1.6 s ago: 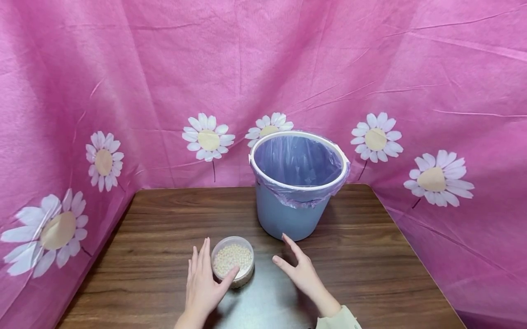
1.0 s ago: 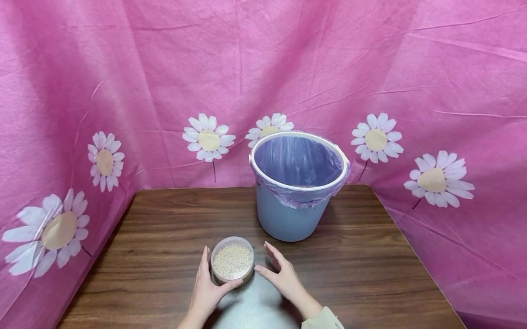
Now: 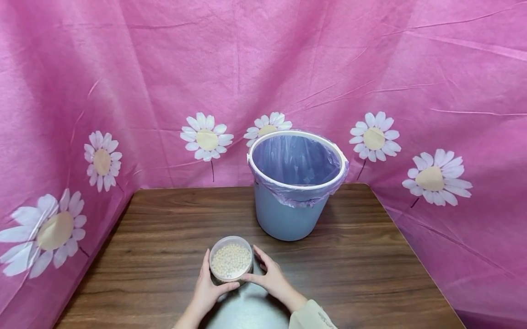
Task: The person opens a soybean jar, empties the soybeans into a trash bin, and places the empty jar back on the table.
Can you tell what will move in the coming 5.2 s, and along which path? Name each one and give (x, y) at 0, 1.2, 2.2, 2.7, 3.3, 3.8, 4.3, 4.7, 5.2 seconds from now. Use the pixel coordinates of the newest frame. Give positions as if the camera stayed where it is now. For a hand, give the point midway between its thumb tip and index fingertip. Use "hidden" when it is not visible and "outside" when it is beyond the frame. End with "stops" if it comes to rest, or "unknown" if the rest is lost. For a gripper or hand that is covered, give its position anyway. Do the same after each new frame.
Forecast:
clear plastic jar: (232, 262) (234, 260) (241, 250) (246, 253) (252, 257) (253, 260) (254, 261) (254, 262) (255, 258)
round translucent plastic lid: (231, 258) (233, 254) (240, 244) (246, 246) (252, 248) (253, 250) (254, 251) (254, 253) (256, 248)
yellow soybeans: (231, 260) (234, 258) (241, 250) (246, 252) (252, 254) (253, 257) (254, 258) (254, 259) (255, 255)
left hand: (226, 269) (232, 266) (241, 255) (246, 257) (252, 257) stops
right hand: (253, 263) (251, 260) (258, 250) (259, 251) (262, 252) (262, 254) (264, 254) stops

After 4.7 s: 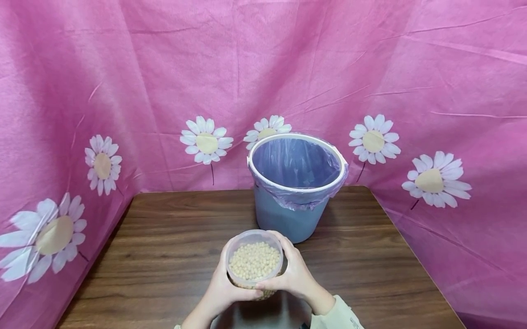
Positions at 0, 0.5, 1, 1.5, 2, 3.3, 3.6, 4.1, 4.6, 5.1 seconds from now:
round translucent plastic lid: (254, 256) (256, 251) (258, 254) (260, 260) (258, 253) (261, 257) (262, 257) (263, 253) (283, 241) (317, 237)
left hand: (256, 265) (255, 262) (258, 264) (259, 269) (259, 261) (259, 265) (259, 268) (259, 267) (254, 264) (247, 256)
right hand: (266, 260) (267, 256) (266, 258) (273, 260) (274, 256) (277, 257) (278, 257) (279, 255) (298, 246) (332, 244)

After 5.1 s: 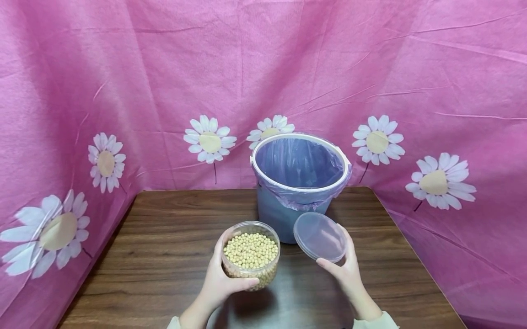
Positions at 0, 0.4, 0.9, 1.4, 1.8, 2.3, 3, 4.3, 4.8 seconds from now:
clear plastic jar: (251, 256) (247, 248) (240, 232) (234, 213) (235, 196) (235, 186) (235, 177) (244, 157) (248, 151)
round translucent plastic lid: (319, 238) (340, 239) (341, 248) (337, 254) stops
yellow soybeans: (251, 253) (247, 245) (240, 230) (234, 211) (234, 196) (234, 187) (233, 179) (243, 160) (249, 155)
left hand: (250, 255) (246, 247) (240, 230) (233, 209) (233, 192) (235, 180) (236, 170) (247, 146) (255, 142)
right hand: (335, 244) (353, 246) (353, 253) (351, 260) (350, 265) (355, 261) (359, 198) (342, 152) (343, 153)

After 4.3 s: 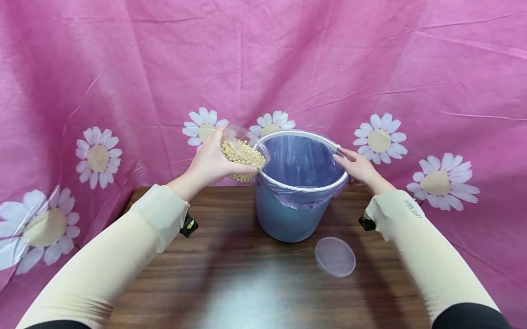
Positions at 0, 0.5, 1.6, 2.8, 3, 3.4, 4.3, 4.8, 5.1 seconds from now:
clear plastic jar: (243, 154) (247, 148) (250, 146) (255, 146) (255, 145) (255, 142) (255, 138) stops
yellow soybeans: (242, 157) (248, 153) (252, 154) (257, 158) (258, 157) (261, 152) stops
left hand: (246, 143) (254, 139) (258, 138) (265, 138) (265, 138) (266, 136) (267, 135) stops

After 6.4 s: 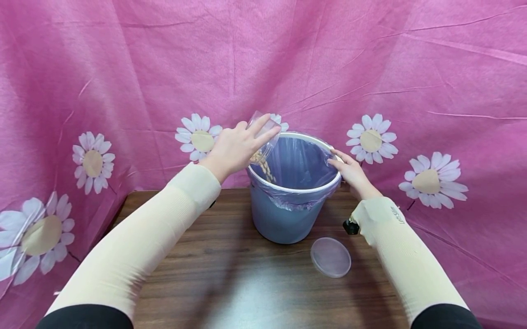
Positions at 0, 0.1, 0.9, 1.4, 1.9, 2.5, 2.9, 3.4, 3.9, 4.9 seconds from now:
clear plastic jar: (259, 137) (259, 137) (263, 137) (271, 144) (271, 144) (269, 143) (271, 146) (274, 162) (269, 184) (253, 229)
left hand: (269, 136) (270, 135) (271, 133) (280, 140) (282, 141) (280, 147) (277, 149) (276, 165) (269, 186) (254, 233)

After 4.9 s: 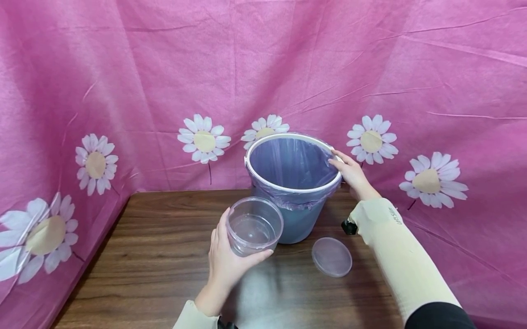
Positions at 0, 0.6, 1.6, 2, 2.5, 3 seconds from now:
clear plastic jar: (254, 228) (251, 243) (254, 267) (255, 272) stops
left hand: (254, 231) (252, 246) (254, 268) (255, 275) (255, 278) (254, 280)

